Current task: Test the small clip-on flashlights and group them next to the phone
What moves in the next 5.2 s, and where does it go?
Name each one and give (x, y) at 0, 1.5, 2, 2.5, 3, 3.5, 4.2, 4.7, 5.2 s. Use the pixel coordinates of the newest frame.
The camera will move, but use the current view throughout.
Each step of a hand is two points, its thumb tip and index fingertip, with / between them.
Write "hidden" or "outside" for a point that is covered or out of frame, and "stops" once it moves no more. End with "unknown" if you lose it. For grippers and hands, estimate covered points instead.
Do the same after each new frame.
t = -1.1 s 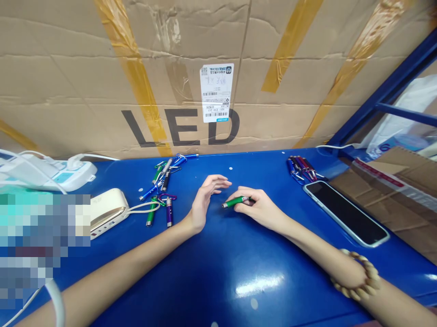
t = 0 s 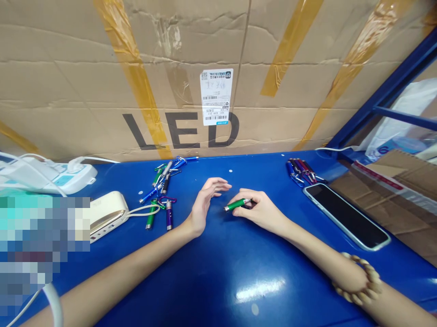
green clip-on flashlight: (236, 204) (233, 204) (234, 204) (235, 205) (236, 204) (233, 204) (229, 206) (245, 180) (285, 156)
left hand: (214, 185)/(226, 183) (215, 185)/(226, 184) (214, 185)/(226, 183) (214, 185)/(226, 183) (214, 186)/(226, 183) (214, 186)/(226, 184) (215, 186)/(226, 183) (211, 185)/(222, 182) (213, 211)/(213, 205)
right hand: (228, 210)/(227, 210) (229, 207)/(225, 208) (229, 210)/(226, 209) (228, 212)/(227, 210) (229, 210)/(228, 208) (230, 205)/(227, 207) (232, 199)/(226, 209) (253, 181)/(249, 180) (262, 179)/(268, 171)

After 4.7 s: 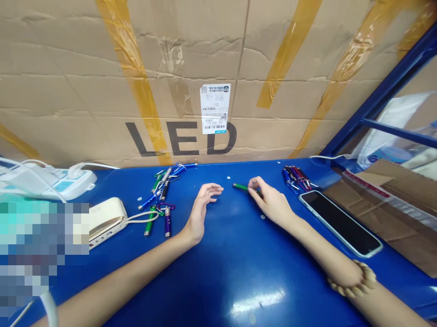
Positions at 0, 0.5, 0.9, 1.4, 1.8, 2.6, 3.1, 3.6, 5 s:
green clip-on flashlight: (242, 187) (279, 165) stops
purple clip-on flashlight: (167, 222) (167, 222) (207, 208) (252, 248) (253, 256) (224, 209) (235, 209) (238, 213) (236, 208)
left hand: (209, 192)/(220, 189) (210, 217)/(211, 212) (211, 234)/(217, 218) (247, 246)/(253, 232) (252, 260)/(250, 250) (232, 211)/(237, 211) (230, 208)/(234, 209) (233, 215)/(239, 214) (228, 211)/(228, 211)
right hand: (250, 189)/(246, 187) (258, 186)/(264, 178) (235, 204)/(230, 200) (247, 188)/(240, 183) (266, 165)/(270, 161) (231, 211)/(219, 209) (234, 213)/(222, 210) (234, 216)/(220, 213) (236, 212)/(223, 205)

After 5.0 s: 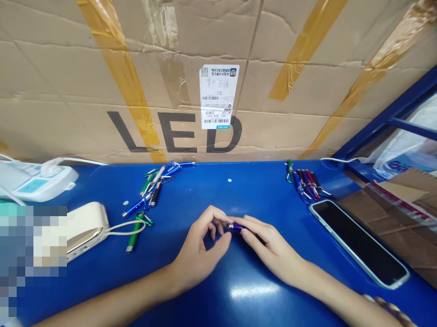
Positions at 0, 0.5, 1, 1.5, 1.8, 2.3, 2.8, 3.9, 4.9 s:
purple clip-on flashlight: (238, 227) (238, 237) (241, 237) (237, 239) (235, 239) (234, 239) (234, 244) stops
left hand: (228, 228)/(229, 227) (217, 229)/(234, 210) (216, 215)/(233, 211) (216, 218)/(234, 218) (215, 219)/(232, 218) (213, 216)/(232, 221) stops
right hand: (238, 229)/(222, 217) (237, 242)/(223, 228) (237, 242)/(226, 239) (235, 244)/(223, 240) (232, 246)/(222, 240) (234, 241)/(222, 238) (232, 250)/(221, 242) (231, 252)/(223, 245) (231, 255)/(224, 250)

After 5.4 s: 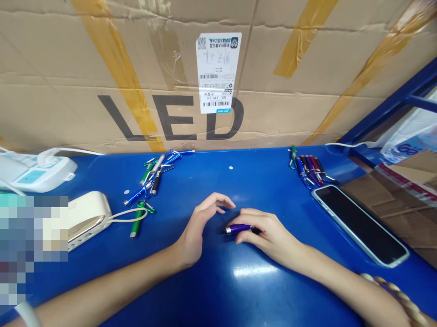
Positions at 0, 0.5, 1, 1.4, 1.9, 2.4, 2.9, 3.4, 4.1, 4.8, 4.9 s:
purple clip-on flashlight: (238, 229) (253, 192) (284, 165) (287, 166) stops
left hand: (215, 203)/(233, 209) (212, 200)/(221, 194) (222, 208)/(233, 210) (224, 214)/(230, 204) (180, 164)/(180, 151) (181, 164)/(180, 159) (184, 165)/(185, 152) (185, 166)/(186, 152) (180, 160)/(179, 153) (184, 165)/(186, 164) (183, 163)/(183, 165)
right hand: (232, 237)/(226, 235) (251, 195)/(253, 196) (273, 175)/(279, 169) (269, 178)/(274, 166) (259, 188)/(254, 184) (258, 190)/(252, 187) (257, 192)/(251, 189) (258, 193)/(251, 190) (256, 194)/(250, 191) stops

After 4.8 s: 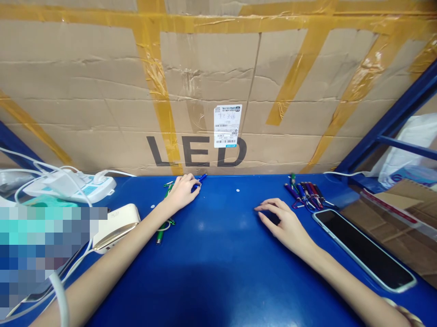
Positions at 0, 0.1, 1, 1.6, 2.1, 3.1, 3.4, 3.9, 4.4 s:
blue clip-on flashlight: (200, 181) (200, 180) (224, 206) (207, 206) (190, 205) (256, 210) (254, 210) (249, 225) (250, 221)
left hand: (200, 186)/(201, 185) (200, 184)/(198, 186) (222, 205)/(228, 205) (205, 236)/(213, 210) unknown
right hand: (260, 213)/(254, 211) (259, 213)/(254, 212) (230, 213)/(219, 210) (186, 212)/(188, 211) (194, 205)/(190, 204) (254, 201)/(247, 216) (250, 208)/(239, 207) (245, 225)/(235, 223) (244, 222)/(237, 220)

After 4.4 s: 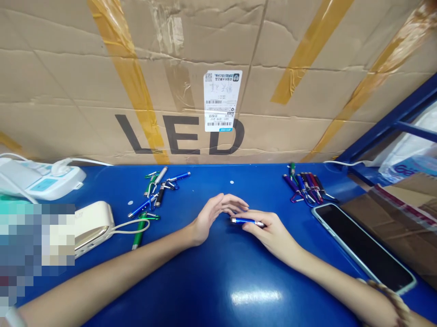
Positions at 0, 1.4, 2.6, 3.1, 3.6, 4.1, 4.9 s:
left hand: (226, 192)/(249, 209) (230, 198)/(249, 211) (231, 203)/(253, 216) stops
right hand: (238, 224)/(229, 220) (237, 227)/(227, 221) (234, 238)/(229, 228) (235, 233)/(230, 227) (233, 235)/(230, 229) (236, 229)/(228, 224) (234, 236)/(229, 229)

